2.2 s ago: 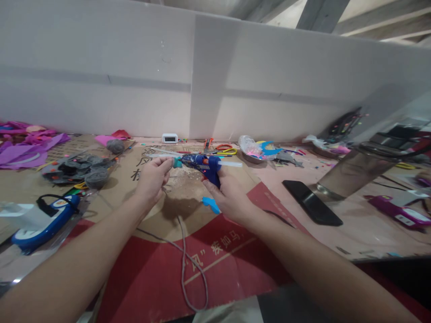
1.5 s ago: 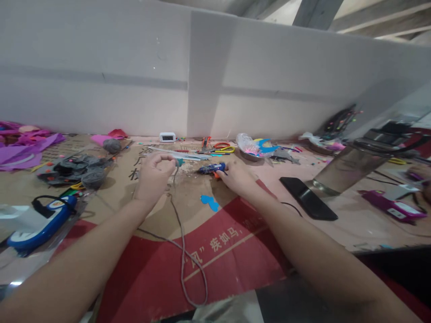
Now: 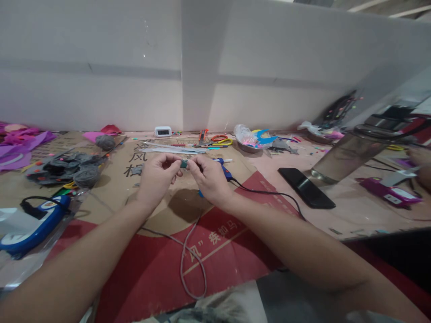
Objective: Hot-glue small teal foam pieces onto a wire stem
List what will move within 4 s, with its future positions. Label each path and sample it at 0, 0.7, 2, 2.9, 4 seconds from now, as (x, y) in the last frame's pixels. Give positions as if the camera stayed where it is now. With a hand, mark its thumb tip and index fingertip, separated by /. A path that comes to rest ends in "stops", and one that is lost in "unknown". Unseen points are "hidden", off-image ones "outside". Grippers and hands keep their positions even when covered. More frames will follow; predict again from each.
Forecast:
right hand: (188, 161)/(190, 171) (189, 159)/(191, 171) (186, 161)/(190, 173) (189, 162)/(194, 164) (186, 170)/(187, 167)

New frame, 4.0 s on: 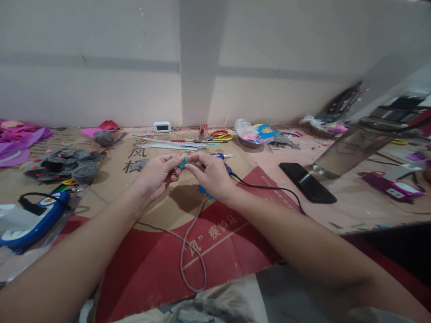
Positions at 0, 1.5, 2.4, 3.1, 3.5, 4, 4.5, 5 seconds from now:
blue hot glue gun: (224, 164) (211, 161) (197, 148) (196, 151) (197, 149) (196, 149) (204, 148) (223, 161)
teal foam piece on wire stem: (184, 162) (168, 152) (167, 154) (170, 155) (169, 154) (169, 155) (169, 155) (174, 154)
left hand: (188, 158)/(183, 163) (169, 147)/(167, 151) (167, 149)/(166, 155) (169, 149)/(168, 155) (169, 149)/(168, 154) (169, 149)/(168, 155) (171, 149)/(168, 154) (173, 150)/(173, 151)
right hand: (185, 165)/(186, 163) (219, 169)/(223, 170) (200, 163)/(194, 152) (198, 165)/(193, 151) (200, 163)/(195, 150) (199, 165)/(194, 150) (205, 161)/(204, 153) (208, 154)/(214, 155)

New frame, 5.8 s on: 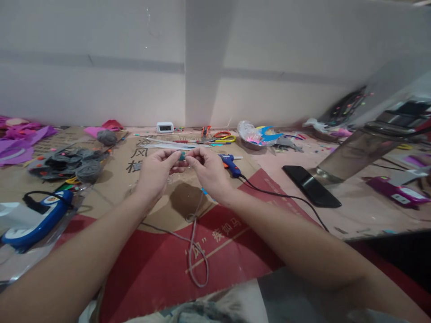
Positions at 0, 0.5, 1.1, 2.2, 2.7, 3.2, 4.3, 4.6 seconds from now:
blue hot glue gun: (228, 162) (228, 162) (228, 162) (228, 162) (228, 162) (228, 162) (228, 162) (219, 162)
teal foam piece on wire stem: (182, 157) (184, 159) (185, 162) (187, 166) (186, 165) (186, 164) (170, 147) (172, 146)
left hand: (183, 153)/(182, 155) (184, 155)/(183, 158) (186, 157)/(184, 161) (186, 167)/(191, 167) (187, 166)/(186, 165) (187, 162)/(184, 163) (167, 144)/(164, 145) (170, 145)/(168, 147)
right hand: (187, 157)/(187, 159) (189, 153)/(192, 161) (186, 155)/(187, 160) (189, 164)/(189, 166) (191, 162)/(191, 161) (189, 162)/(193, 166) (212, 150)/(214, 159) (224, 169)/(227, 169)

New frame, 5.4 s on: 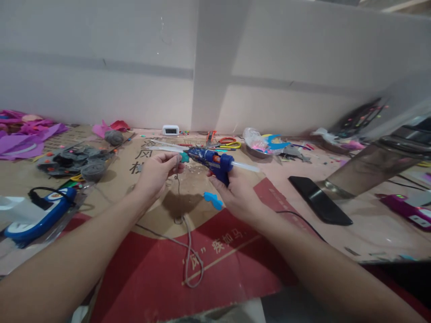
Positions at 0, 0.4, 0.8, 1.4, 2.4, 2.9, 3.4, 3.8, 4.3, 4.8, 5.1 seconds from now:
blue hot glue gun: (213, 161) (210, 163) (207, 164) (208, 165) (229, 157) (231, 163) (235, 175) stops
right hand: (211, 175)/(208, 167) (209, 177)/(206, 169) (208, 178)/(205, 168) (209, 177)/(205, 167) (227, 166)/(227, 164) (205, 160)/(213, 161) (185, 162)/(189, 159) (189, 161)/(192, 164) (192, 159)/(193, 165) (192, 159)/(195, 170) (191, 160)/(197, 168)

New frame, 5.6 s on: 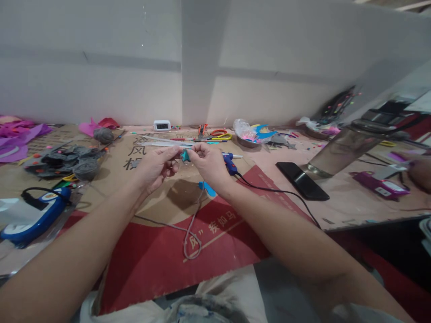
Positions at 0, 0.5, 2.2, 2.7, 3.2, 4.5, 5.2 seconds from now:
blue hot glue gun: (228, 160) (228, 160) (228, 160) (228, 160) (214, 159) (208, 143) (200, 150)
teal foam piece on wire stem: (185, 155) (182, 158) (147, 145) (157, 148) (161, 147) (169, 154) (171, 154)
grey yarn strand: (188, 231) (188, 230) (145, 218) (180, 225) (180, 226) (186, 231) (185, 230)
left hand: (183, 147)/(184, 153) (184, 149)/(183, 156) (149, 140)/(143, 146) (159, 143)/(157, 149) (162, 142)/(160, 146) (171, 148)/(166, 154) (172, 149)/(169, 154)
right hand: (187, 150)/(191, 155) (185, 152)/(188, 158) (150, 244)/(130, 210) (197, 200)/(214, 219) (217, 167)/(221, 163) (204, 157)/(209, 149) (198, 166)/(197, 150)

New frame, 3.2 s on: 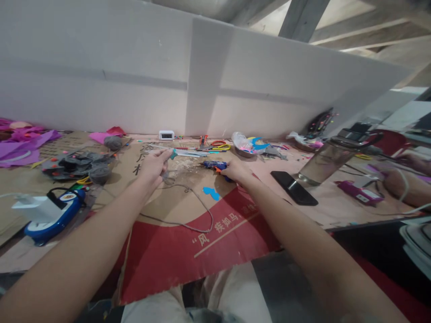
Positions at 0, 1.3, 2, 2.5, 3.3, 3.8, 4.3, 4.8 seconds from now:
blue hot glue gun: (218, 166) (215, 151) (208, 157) (208, 158) (208, 158) (210, 157) (223, 162) (229, 166)
teal foam piece on wire stem: (173, 154) (180, 160) (180, 160) (180, 161) (180, 161) (182, 161) (185, 161) (184, 157)
left hand: (174, 150)/(172, 153) (182, 155)/(177, 160) (182, 156)/(179, 161) (182, 155)/(179, 160) (182, 156)/(180, 160) (183, 156)/(180, 160) (185, 156)/(185, 159) (184, 154)/(186, 154)
right hand: (220, 174)/(224, 170) (211, 164)/(215, 157) (205, 171)/(204, 158) (206, 171)/(205, 161) (206, 171)/(205, 160) (207, 170)/(206, 160) (227, 164)/(233, 162) (186, 161)/(193, 152)

